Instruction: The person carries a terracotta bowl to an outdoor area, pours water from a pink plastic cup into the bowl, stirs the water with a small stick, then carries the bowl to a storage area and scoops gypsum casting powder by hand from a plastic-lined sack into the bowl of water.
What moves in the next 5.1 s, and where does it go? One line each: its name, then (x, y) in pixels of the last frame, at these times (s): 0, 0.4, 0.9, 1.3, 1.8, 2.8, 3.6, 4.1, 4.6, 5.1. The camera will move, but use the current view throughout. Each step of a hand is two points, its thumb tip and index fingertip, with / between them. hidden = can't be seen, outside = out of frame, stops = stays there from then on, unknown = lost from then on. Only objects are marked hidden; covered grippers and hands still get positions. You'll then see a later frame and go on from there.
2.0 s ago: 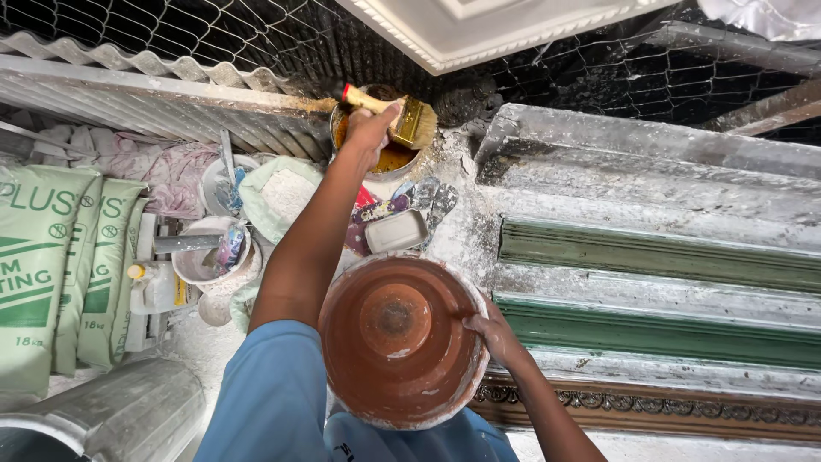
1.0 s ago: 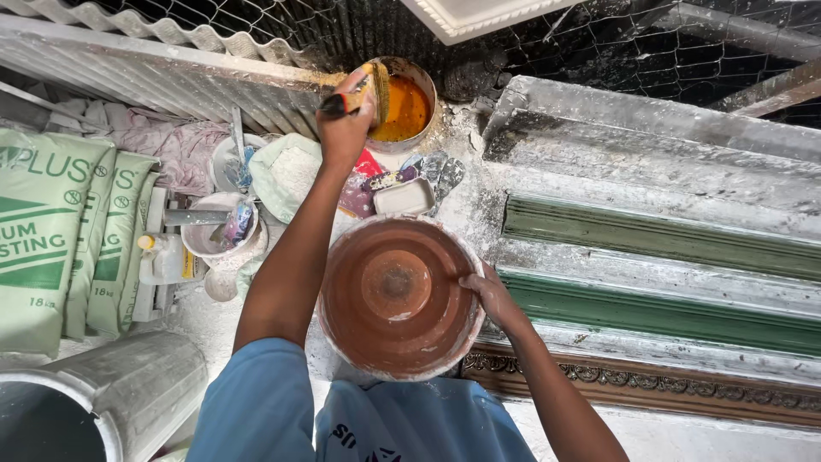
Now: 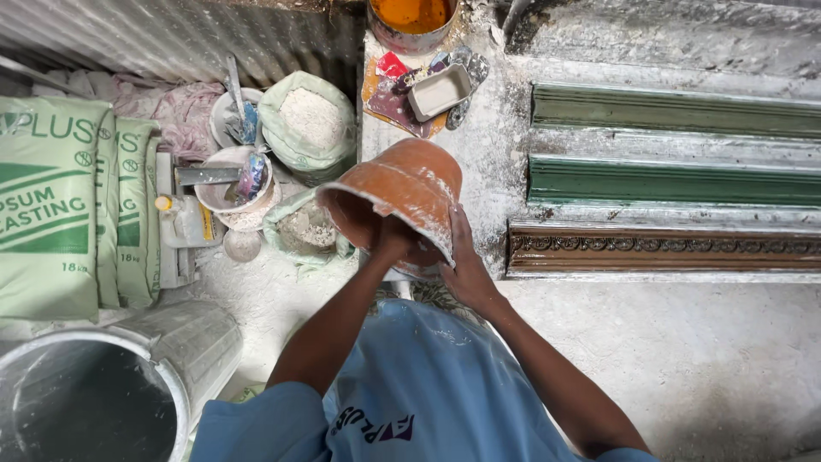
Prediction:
terracotta bowl: (395, 203) (396, 206) (410, 212) (399, 208) (403, 211) (400, 205) (401, 207) (390, 200) (398, 201) (401, 201)
left hand: (432, 206)/(426, 193) (423, 230)/(420, 217) (413, 237)/(403, 235) (430, 224)/(424, 200) (405, 249)/(401, 234) (374, 237)/(373, 219) (400, 231)/(398, 211) (379, 237)/(373, 225) (415, 204)/(414, 185) (415, 249)/(413, 227)
right hand: (443, 265)/(459, 209) (447, 267)/(464, 215) (456, 260)/(475, 213) (437, 267)/(469, 218) (442, 281)/(473, 221) (437, 262)/(462, 225) (441, 271)/(471, 228) (431, 265)/(461, 227) (435, 255)/(469, 205) (435, 255)/(470, 219)

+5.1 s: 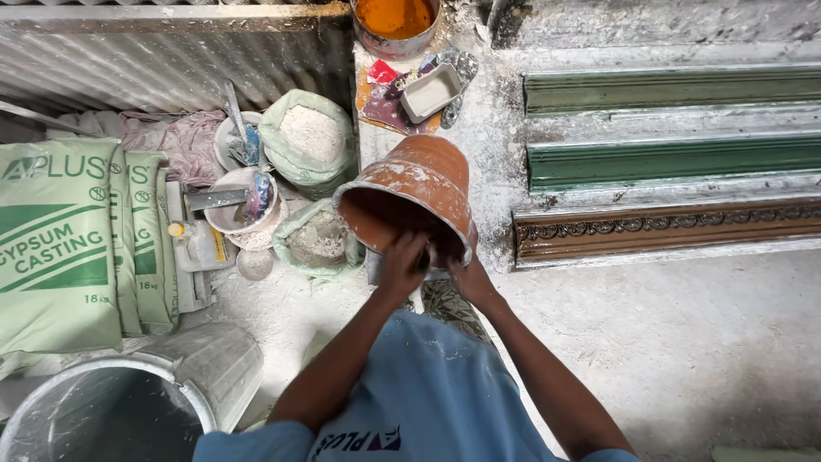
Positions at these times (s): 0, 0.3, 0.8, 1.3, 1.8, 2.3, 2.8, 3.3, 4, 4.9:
terracotta bowl: (407, 201) (405, 199) (413, 200) (411, 207) (419, 229) (421, 215) (412, 215) (403, 211) (427, 209) (456, 239)
wide paintbrush with wooden handle: hidden hidden hidden hidden (403, 215) (424, 233) (431, 227) (435, 216) (442, 198) outside
left hand: (425, 247)/(420, 225) (396, 238)/(395, 224) (430, 206)/(424, 200) (385, 248)/(385, 221) (429, 223)/(422, 213) (439, 222)/(451, 220) (420, 209)/(424, 208) (456, 192)/(449, 178) (431, 205)/(437, 196) (407, 19)/(398, 12)
right hand: (445, 251)/(476, 212) (442, 255)/(470, 217) (461, 257)/(483, 205) (447, 262)/(476, 223) (462, 214)/(489, 184) (447, 168)/(437, 147) (425, 161)/(417, 146) (416, 150)/(414, 137) (469, 146)/(461, 138) (520, 216)/(516, 223)

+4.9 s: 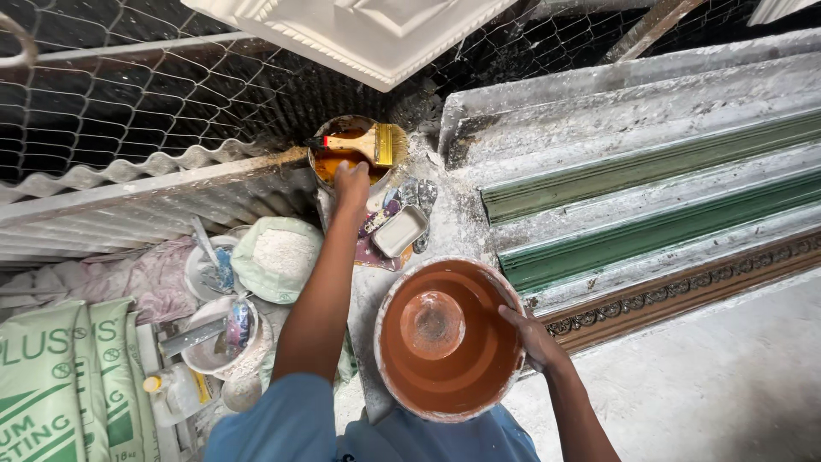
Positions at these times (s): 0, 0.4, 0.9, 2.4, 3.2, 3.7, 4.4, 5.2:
terracotta bowl: (449, 339) (481, 339) (790, 448) outside outside outside outside outside
left hand: (365, 154)/(355, 147) (418, 249)/(419, 239) (783, 374)/(754, 371) outside outside outside outside outside
right hand: (505, 308)/(502, 309) (548, 351)/(535, 332) outside outside outside outside outside outside

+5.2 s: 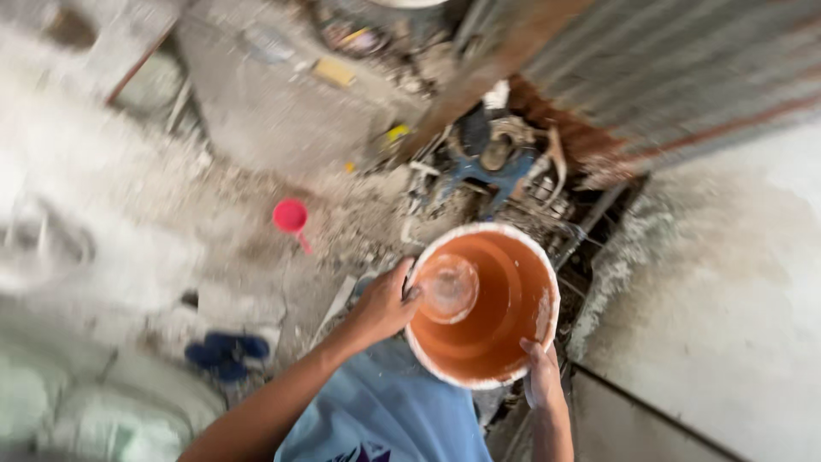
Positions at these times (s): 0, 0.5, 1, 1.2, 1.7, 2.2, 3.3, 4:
terracotta bowl: (481, 305) (438, 273) (409, 258) (395, 265) (367, 264) (357, 245) (289, 223) (289, 216)
pink plastic cup with handle: (290, 216) (290, 216) (290, 216) (290, 216) (287, 228) (281, 222) (284, 233) (253, 242)
left hand: (423, 288)/(415, 260) (381, 320)/(372, 304) (352, 336)/(345, 332) (321, 308)/(311, 306) (300, 245)/(292, 250) (286, 232)/(288, 240) (294, 246)/(290, 254) (269, 253)/(261, 257)
right hand: (524, 344)/(529, 315) (497, 276)/(488, 251) (454, 270)/(448, 247) (435, 266)/(429, 248) (399, 256)/(389, 239) (384, 240)/(380, 231) (315, 227)/(316, 223) (316, 225)/(316, 218)

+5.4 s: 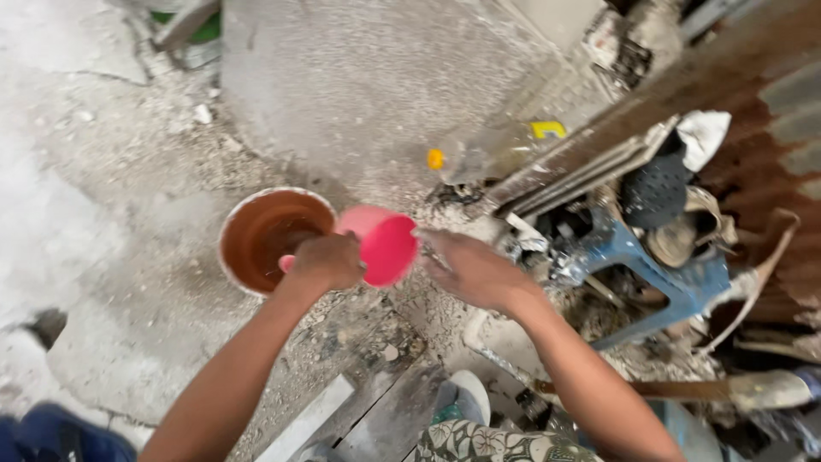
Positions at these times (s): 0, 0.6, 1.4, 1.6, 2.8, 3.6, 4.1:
pink plastic cup with handle: (378, 244) (485, 258) (490, 265) (492, 267) (505, 271) (497, 265) (496, 262)
left hand: (358, 268)/(346, 251) (465, 284)/(450, 285) (465, 279)/(443, 290) (472, 280)/(448, 288) (483, 284)/(460, 298) (475, 280)/(452, 292) (470, 277)/(450, 294)
right hand: (424, 264)/(421, 229) (541, 244)/(551, 220) (542, 252)/(542, 238) (545, 254)/(544, 237) (562, 260)/(550, 235) stops

